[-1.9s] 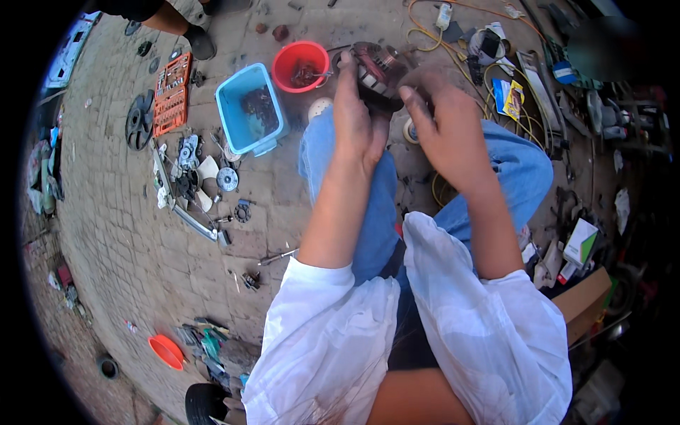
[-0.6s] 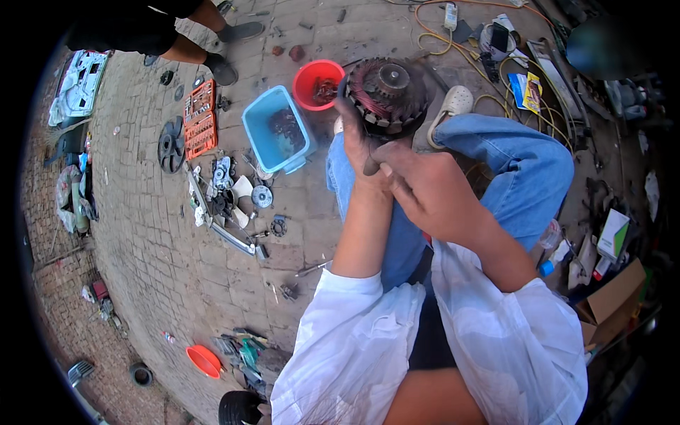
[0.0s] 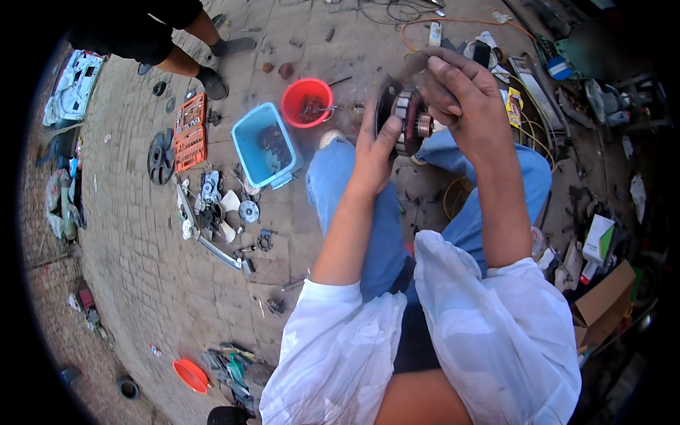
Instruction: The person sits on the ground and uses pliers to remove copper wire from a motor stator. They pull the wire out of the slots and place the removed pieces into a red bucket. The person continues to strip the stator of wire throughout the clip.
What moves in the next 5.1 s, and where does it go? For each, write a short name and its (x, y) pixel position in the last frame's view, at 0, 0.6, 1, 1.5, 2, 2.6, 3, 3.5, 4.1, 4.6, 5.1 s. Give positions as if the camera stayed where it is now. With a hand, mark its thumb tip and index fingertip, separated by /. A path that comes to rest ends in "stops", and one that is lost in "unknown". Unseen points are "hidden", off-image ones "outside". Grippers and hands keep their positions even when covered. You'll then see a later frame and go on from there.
round motor stator with copper windings: (404, 120) (376, 118) (374, 116) (362, 122) (353, 135) (394, 133) (401, 104) (404, 89) (391, 104) stops
clear plastic container with small metal scraps: hidden hidden hidden hidden hidden hidden (359, 112) (359, 112) (359, 112) (354, 102) (350, 93)
left hand: (390, 113)/(391, 87) (351, 99)/(360, 95) (348, 104)/(343, 89) (357, 113)/(325, 89) (385, 111)/(336, 87) (427, 142)/(411, 84) (441, 125)/(400, 70) (415, 111)/(409, 95) (389, 125)/(388, 102) (350, 100)/(350, 89) (382, 116)/(379, 97)
right hand: (436, 64)/(415, 72) (388, 216)/(376, 207) (379, 230)/(365, 220) (400, 144)/(380, 159) (410, 152)/(404, 147) (446, 118)/(435, 124) (436, 97)/(427, 102) (418, 97)/(419, 105) (404, 117)/(407, 119) (401, 110)/(406, 110) (409, 107)/(411, 106)

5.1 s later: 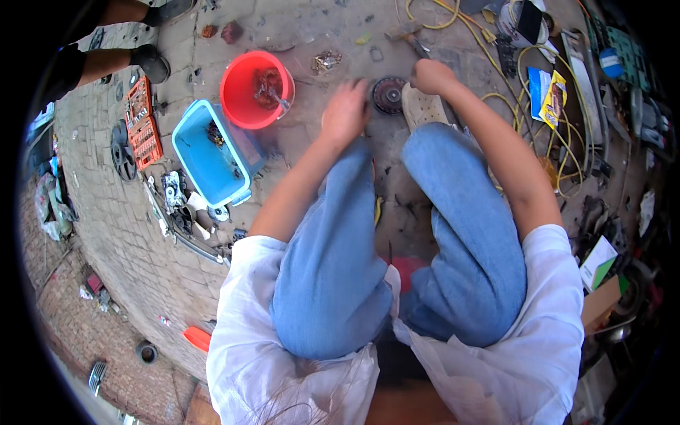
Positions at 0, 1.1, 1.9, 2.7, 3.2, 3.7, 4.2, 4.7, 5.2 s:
left hand: (372, 106)/(368, 76) (363, 87)/(355, 72) (363, 85)/(352, 87) (362, 83)/(365, 80) (359, 78)/(362, 75) (362, 79)/(359, 62) (386, 53)/(387, 40) (371, 74)/(375, 69) (366, 76)/(371, 67)
right hand: (415, 82)/(418, 78) (364, 80)/(368, 76) (369, 77)/(374, 75) (378, 87)/(381, 79) (366, 93)/(375, 83) (366, 92)/(372, 82) (387, 61)/(394, 57) (378, 70)/(380, 67) (410, 74)/(408, 77)

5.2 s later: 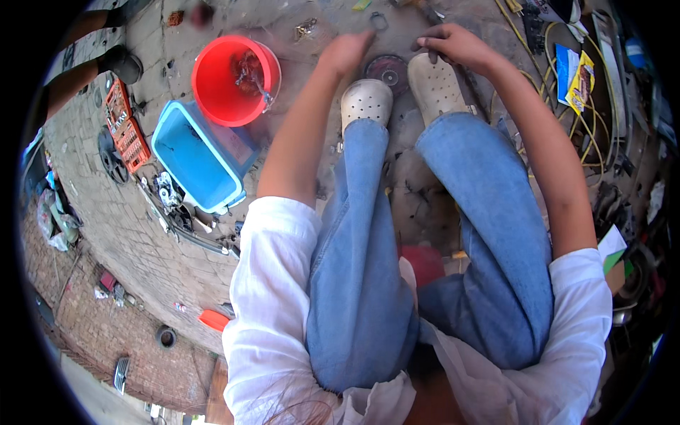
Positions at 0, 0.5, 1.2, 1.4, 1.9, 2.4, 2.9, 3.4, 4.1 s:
left hand: (365, 46)/(371, 35) (431, 19)/(432, 15) (410, 29)/(407, 32) (404, 35)/(402, 27) (376, 59)/(374, 47) (372, 58)/(372, 48) (359, 51)/(360, 48) (358, 42)/(357, 39) (367, 23)/(368, 17)
right hand: (420, 45)/(418, 48) (526, 85)/(515, 87) (531, 47)/(507, 35) (450, 37)/(432, 26) (394, 51)/(390, 47) (399, 53)/(407, 46) (371, 42)/(378, 34) (373, 41)/(380, 33) (384, 17)/(390, 18)

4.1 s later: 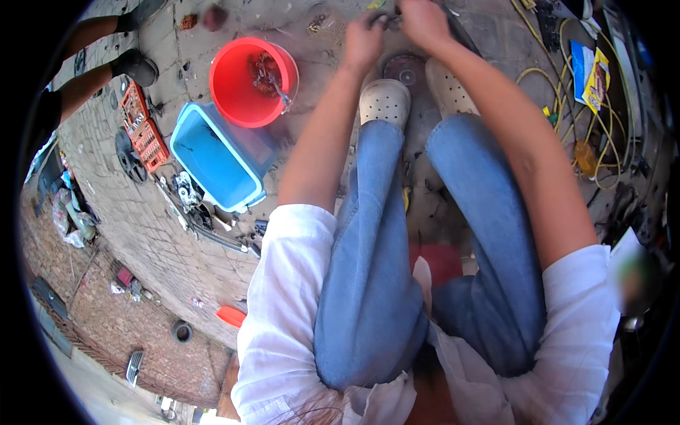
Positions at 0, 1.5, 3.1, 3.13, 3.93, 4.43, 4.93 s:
clear plastic container with small metal scraps: (319, 21) (319, 21) (319, 21) (319, 21) (312, 18) outside outside
left hand: (384, 21)/(385, 15) (406, 17)/(407, 15) (424, 6)/(426, 15) (425, 3)/(429, 12) (372, 44)/(374, 43) (395, 34)/(397, 38) (369, 26)/(377, 28)
right hand: (401, 15)/(408, 15) (411, 36)/(422, 30) (428, 37)/(427, 32) (428, 39)/(428, 36) (331, 22)/(336, 10) outside (448, 92)/(445, 86)

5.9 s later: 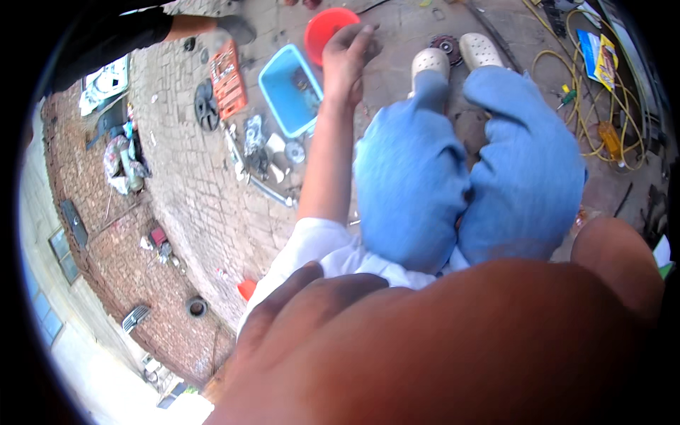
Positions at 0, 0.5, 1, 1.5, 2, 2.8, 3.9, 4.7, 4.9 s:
left hand: (367, 30)/(372, 28) (313, 55)/(329, 50) (340, 33)/(362, 20) (451, 1)/outside unknown
right hand: (378, 263)/(368, 243) (371, 320)/(361, 305) (417, 66)/outside unknown

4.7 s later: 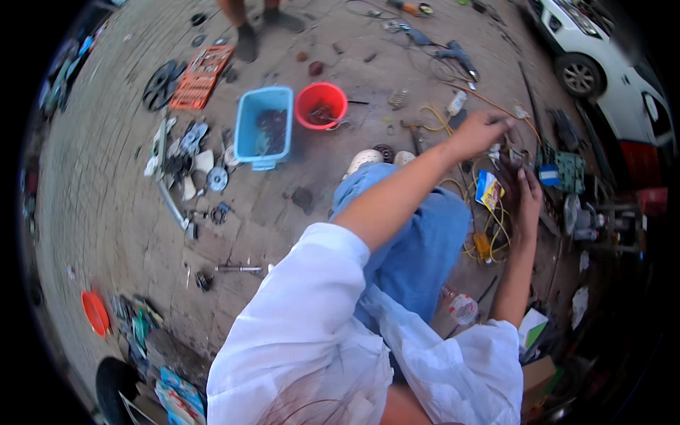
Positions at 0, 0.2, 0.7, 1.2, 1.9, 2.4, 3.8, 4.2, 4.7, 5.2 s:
left hand: (507, 126)/(507, 137) (512, 147)/(506, 153) (522, 162)/(522, 153) (523, 181)/(537, 174) (521, 183)/(526, 179) (503, 172)/(505, 163) (521, 162)/(526, 149) (514, 392)/(533, 388) (514, 125)/(510, 118) (503, 131)/(494, 145)
right hand: (520, 171)/(510, 160) (546, 166)/(544, 154) (568, 187)/(564, 174) (585, 215)/(581, 209) (596, 179)/(575, 146) (511, 177)/(502, 176) (513, 142)/(497, 151) (543, 123)/(519, 112) (535, 143)/(509, 137) (520, 164)/(492, 171)

